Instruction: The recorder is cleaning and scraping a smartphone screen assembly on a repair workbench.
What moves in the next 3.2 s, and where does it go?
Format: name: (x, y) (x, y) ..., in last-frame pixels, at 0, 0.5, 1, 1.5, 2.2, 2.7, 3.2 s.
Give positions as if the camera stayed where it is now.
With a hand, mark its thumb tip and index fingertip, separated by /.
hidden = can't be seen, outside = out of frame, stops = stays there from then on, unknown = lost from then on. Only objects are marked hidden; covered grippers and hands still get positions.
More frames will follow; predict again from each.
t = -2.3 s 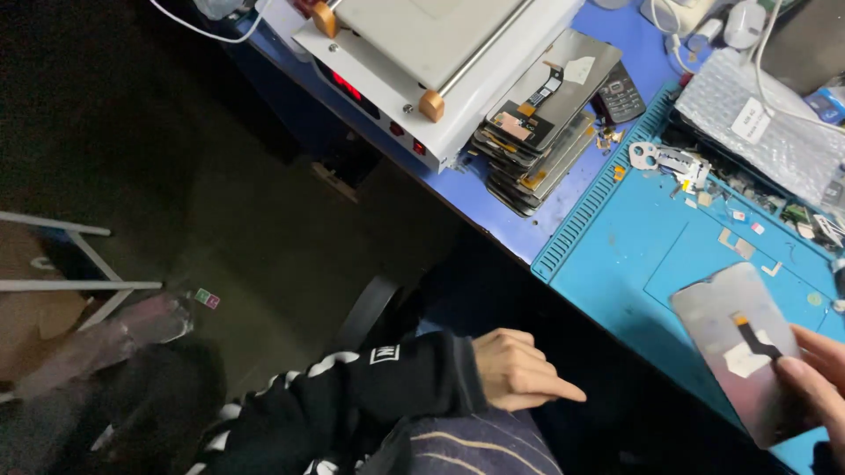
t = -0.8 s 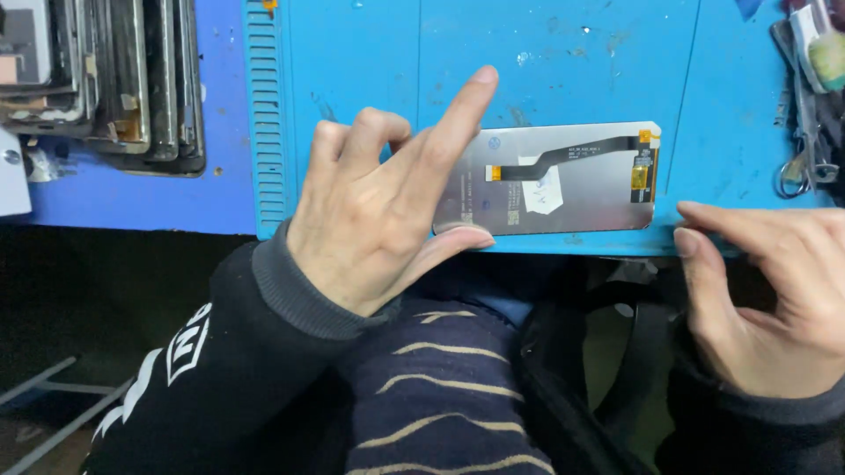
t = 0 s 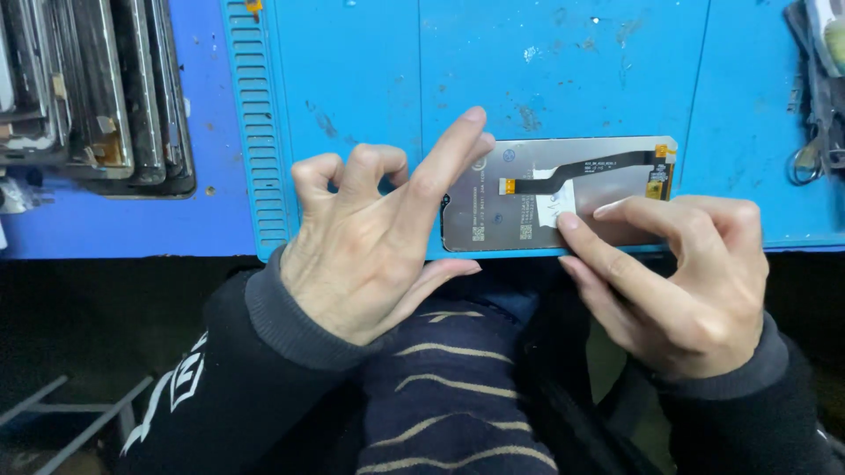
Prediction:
smartphone screen assembly with flex cable: (558, 194) (512, 155) stops
stained white cleaning cloth: hidden outside outside outside (233, 435) (265, 336) (168, 378)
left hand: (464, 278)/(476, 140) (488, 268)/(510, 166) (461, 258)/(485, 150) unknown
right hand: (581, 256)/(565, 222) outside outside outside unknown

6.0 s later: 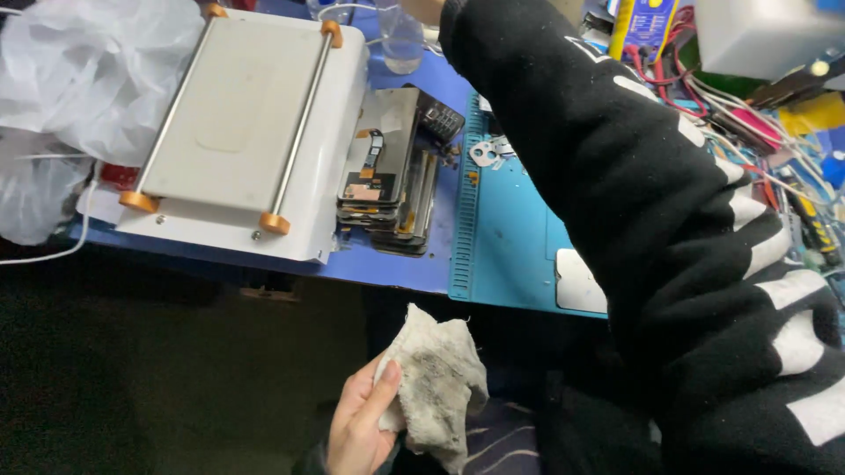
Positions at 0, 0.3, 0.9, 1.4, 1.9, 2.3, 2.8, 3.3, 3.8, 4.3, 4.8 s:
smartphone screen assembly with flex cable: (584, 284) (584, 284) (584, 284) (584, 284) (584, 284) (584, 284) (611, 281) (616, 291) (616, 295) (616, 289) (622, 291)
stained white cleaning cloth: (433, 380) (493, 362) (601, 403) (668, 420) (689, 419) (708, 384) (652, 365) (606, 353) (599, 346) (590, 343) (601, 358)
left hand: (392, 364)/(426, 340) (462, 344)/(495, 333) (620, 369)/(613, 370) (673, 378)/(667, 368) (665, 451)/(676, 434) (601, 364)/(613, 319) (585, 354)/(592, 272) (580, 353)/(592, 273) (576, 356)/(590, 275) (576, 347)/(595, 274) (580, 350)/(594, 272)

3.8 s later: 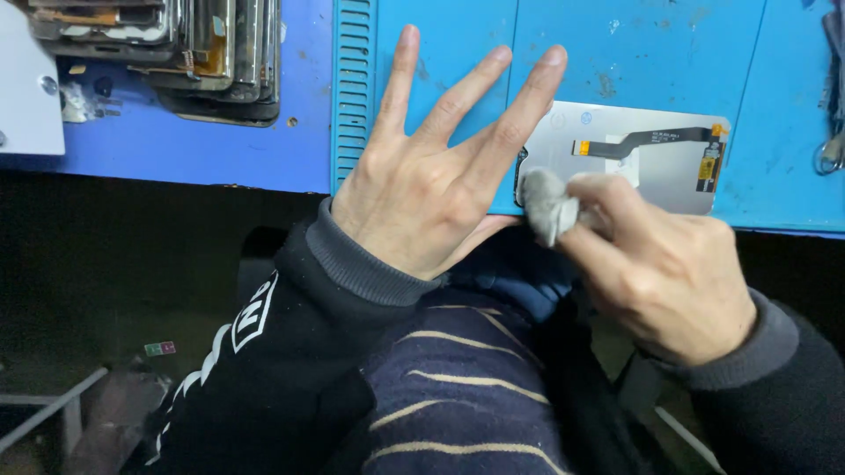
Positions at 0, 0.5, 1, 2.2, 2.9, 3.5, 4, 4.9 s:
smartphone screen assembly with flex cable: (621, 158) (624, 157) (631, 159) (637, 160) (637, 154) (635, 159) (644, 165) (640, 165)
stained white cleaning cloth: (549, 206) (537, 203) (551, 224) (554, 218) (581, 165) (570, 173) (592, 145) (607, 177)
left hand: (513, 226)/(553, 82) (513, 213)/(562, 78) (519, 215)/(561, 73) (517, 211)/(568, 90) (514, 223)/(563, 82) (509, 226)/(562, 85) (499, 211)/(526, 157) (497, 225)/(527, 162)
right hand: (605, 238)/(579, 217) (591, 238)/(566, 217) (599, 252)/(574, 229) (603, 261)/(558, 222) (628, 242)/(589, 196) (620, 206)/(578, 165) (630, 194)/(586, 161) (653, 228)/(604, 179)

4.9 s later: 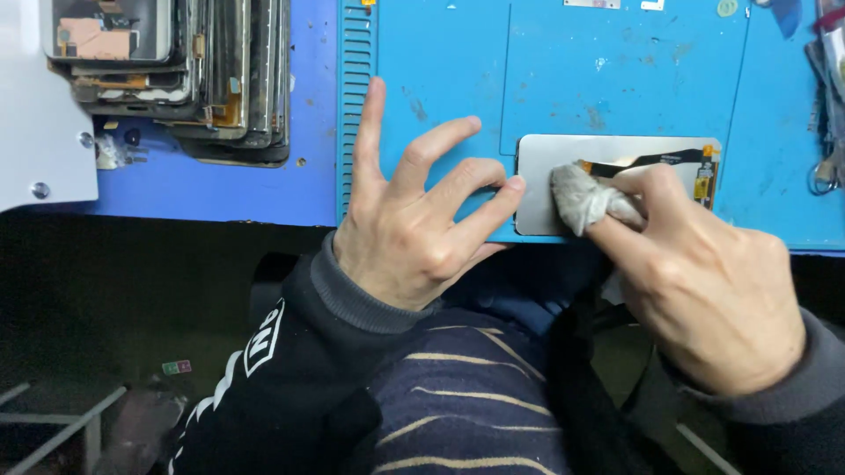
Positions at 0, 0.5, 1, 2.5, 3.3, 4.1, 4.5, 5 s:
stained white cleaning cloth: (586, 199) (606, 188) (612, 188) (612, 231) (618, 248) (706, 199) (688, 171) (568, 164)
left hand: (487, 246)/(509, 190) (489, 249)/(511, 190) (491, 252)/(512, 193) (494, 250)/(513, 190) (511, 244)/(531, 188) (507, 244)/(531, 192) (518, 239)/(530, 188) (500, 249)/(525, 188)
right hand: (631, 245)/(583, 201) (644, 230)/(601, 193) (639, 246)/(589, 207) (664, 301)/(603, 241) (667, 294)/(636, 253) (728, 239)/(698, 211) (720, 217)/(694, 189) (602, 204)/(589, 176)

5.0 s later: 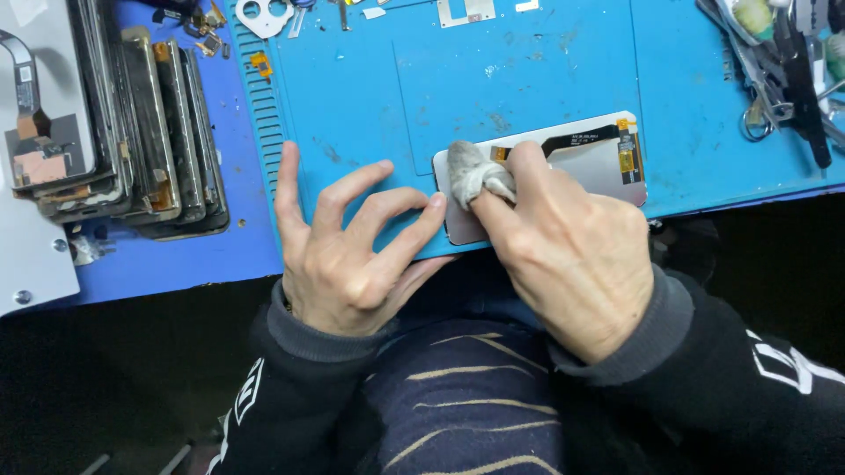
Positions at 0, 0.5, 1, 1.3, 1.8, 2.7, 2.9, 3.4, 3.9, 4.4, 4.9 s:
stained white cleaning cloth: (475, 174) (548, 153) (461, 180) (487, 170) (477, 235) (463, 220) (514, 291) (480, 253) (632, 257) (611, 231) outside
left hand: (441, 262)/(441, 204) (439, 265)/(436, 206) (434, 268)/(429, 211) (433, 267)/(417, 220) (452, 284)/(403, 246) (456, 290)/(398, 248) (452, 289)/(397, 250) (436, 261)/(407, 251) (428, 246)/(408, 251) (436, 273)/(450, 233) (428, 265)/(445, 237)
right hand: (515, 205)/(497, 182) (555, 195)/(531, 160) (487, 211)/(459, 183) (517, 221)/(481, 196) (522, 261)/(485, 240) (520, 276)/(480, 245) (572, 325)/(512, 284) (521, 285)/(480, 256) (689, 320)/(619, 260) (648, 273)/(605, 237) outside

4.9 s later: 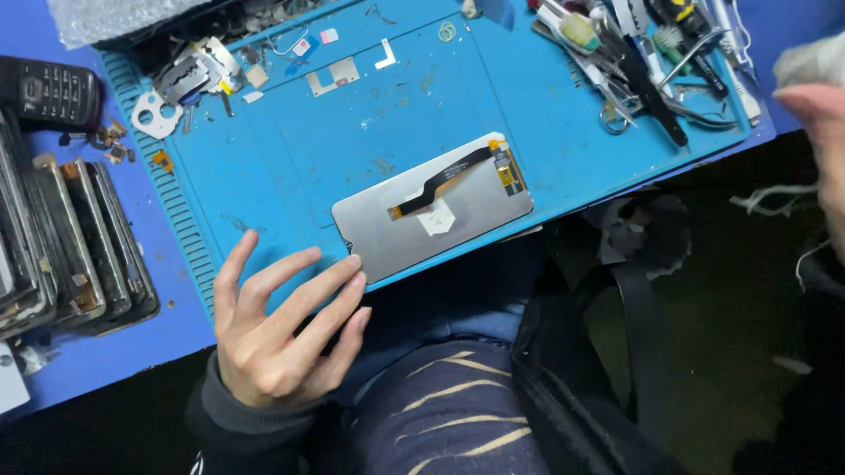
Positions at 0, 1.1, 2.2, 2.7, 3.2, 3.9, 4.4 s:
smartphone screen assembly with flex cable: (433, 208) (425, 198) (411, 187) (411, 193) (418, 204) (417, 237) (433, 248)
stained white cleaning cloth: (812, 66) hidden outside outside outside hidden hidden
thin metal scraping tool: hidden hidden (706, 25) (693, 98) (686, 134) (612, 132) (586, 145)
left hand: (357, 308)/(361, 281) (491, 222)/(484, 122) (454, 221)/(484, 167) (447, 226)/(457, 194) (457, 235)/(461, 198) (479, 210)/(466, 192) (488, 228)/(480, 201)
right hand: (791, 136)/(758, 121) (766, 32)/outside outside outside (759, 123)/(724, 115) (567, 123)/(570, 125) (589, 134)/(566, 150)

